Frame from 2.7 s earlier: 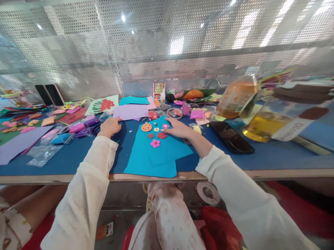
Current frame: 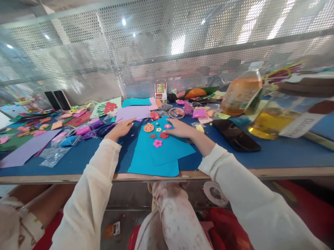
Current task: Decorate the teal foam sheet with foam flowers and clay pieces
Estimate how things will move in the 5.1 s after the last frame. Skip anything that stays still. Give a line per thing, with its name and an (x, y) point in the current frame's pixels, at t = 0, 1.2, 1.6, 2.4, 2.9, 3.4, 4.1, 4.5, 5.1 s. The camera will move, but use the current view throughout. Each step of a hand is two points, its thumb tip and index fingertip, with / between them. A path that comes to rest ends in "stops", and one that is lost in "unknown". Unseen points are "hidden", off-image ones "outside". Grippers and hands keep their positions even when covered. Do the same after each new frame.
small purple clay lump: hidden (132, 133) (120, 161) (120, 173) (117, 132) (110, 182) (122, 175) (133, 129) (117, 159)
left hand: (132, 125)/(135, 118) (131, 135)/(131, 134) (117, 160)/(117, 160) (111, 176)/(119, 175) (117, 132)/(120, 131) (104, 181)/(113, 181) (113, 176)/(121, 179) (132, 128)/(136, 128) (118, 149)/(117, 149)

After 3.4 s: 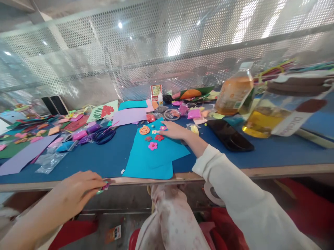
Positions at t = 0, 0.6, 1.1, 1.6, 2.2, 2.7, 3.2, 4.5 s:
teal foam sheet decorated with flowers: (162, 145) (162, 145) (162, 145) (162, 145) (159, 151) stops
small purple clay lump: (105, 187) (118, 179) (130, 132) (113, 163) (146, 122) (127, 116) hidden hidden
left hand: (100, 186)/(109, 185) (109, 181)/(117, 183) (128, 132)/(132, 131) (113, 153)/(113, 153) (146, 125)/(146, 120) (128, 123)/(130, 119) (138, 231)/(146, 228) unknown
right hand: (158, 132)/(160, 123) (158, 130)/(160, 122) (158, 130)/(161, 122) (158, 132)/(161, 124) (161, 130)/(165, 128) (164, 127)/(166, 126) (182, 106)/(179, 110) (158, 136)/(154, 133)

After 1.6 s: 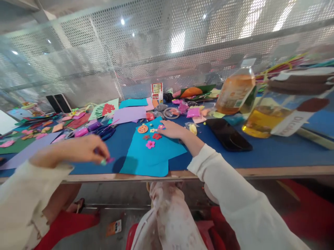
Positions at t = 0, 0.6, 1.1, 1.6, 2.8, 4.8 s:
teal foam sheet decorated with flowers: (160, 144) (156, 149) stops
small purple clay lump: (110, 160) (145, 120) (124, 115) hidden hidden hidden
left hand: (110, 151)/(111, 151) (145, 124)/(145, 119) (125, 122)/(128, 118) (134, 226)/(142, 222) unknown
right hand: (156, 131)/(159, 123) (158, 128)/(162, 126) (161, 126)/(164, 125) (179, 104)/(177, 109) (154, 135)/(150, 132) unknown

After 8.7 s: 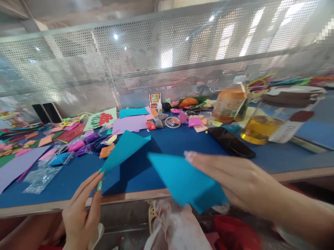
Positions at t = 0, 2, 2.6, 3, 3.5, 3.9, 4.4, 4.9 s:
teal foam sheet decorated with flowers: (123, 148) (155, 159) stops
plain teal foam sheet: (187, 181) (177, 161) stops
tiny yellow clay piece: hidden hidden (156, 134) (153, 135) (154, 140) (148, 133) (154, 136) (154, 139)
left hand: (100, 189)/(102, 175) (139, 135)/(139, 136) (157, 139)/(158, 133) (152, 135)/(153, 137) (157, 137)/(151, 146) (150, 132)/(148, 139) (155, 138)/(154, 137) (157, 142)/(154, 141)

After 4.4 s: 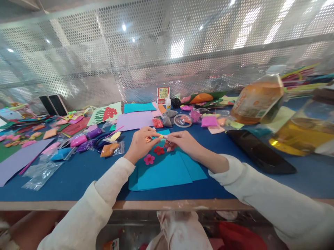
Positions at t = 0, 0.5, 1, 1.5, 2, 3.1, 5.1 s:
tiny yellow clay piece: (162, 137) (161, 140) (162, 136) (164, 136) (165, 138) (166, 134) (171, 135)

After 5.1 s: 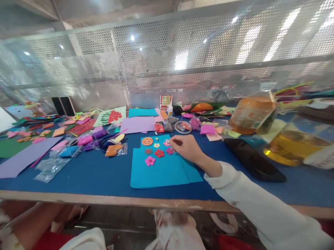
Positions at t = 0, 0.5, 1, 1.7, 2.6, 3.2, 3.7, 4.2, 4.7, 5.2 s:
thin roll of tape: (183, 127) (183, 127) (183, 127) (183, 127) (183, 127) (185, 126) (184, 127) (186, 126) (190, 123) (191, 127)
right hand: (168, 141)/(169, 147) (176, 132)/(175, 136) (202, 115)/(200, 105) (186, 134)/(186, 125) (183, 133)/(181, 125) (185, 131)/(185, 123) (181, 132)/(180, 131) (184, 128)/(182, 127) (192, 126)/(191, 119) (191, 128)/(194, 130)

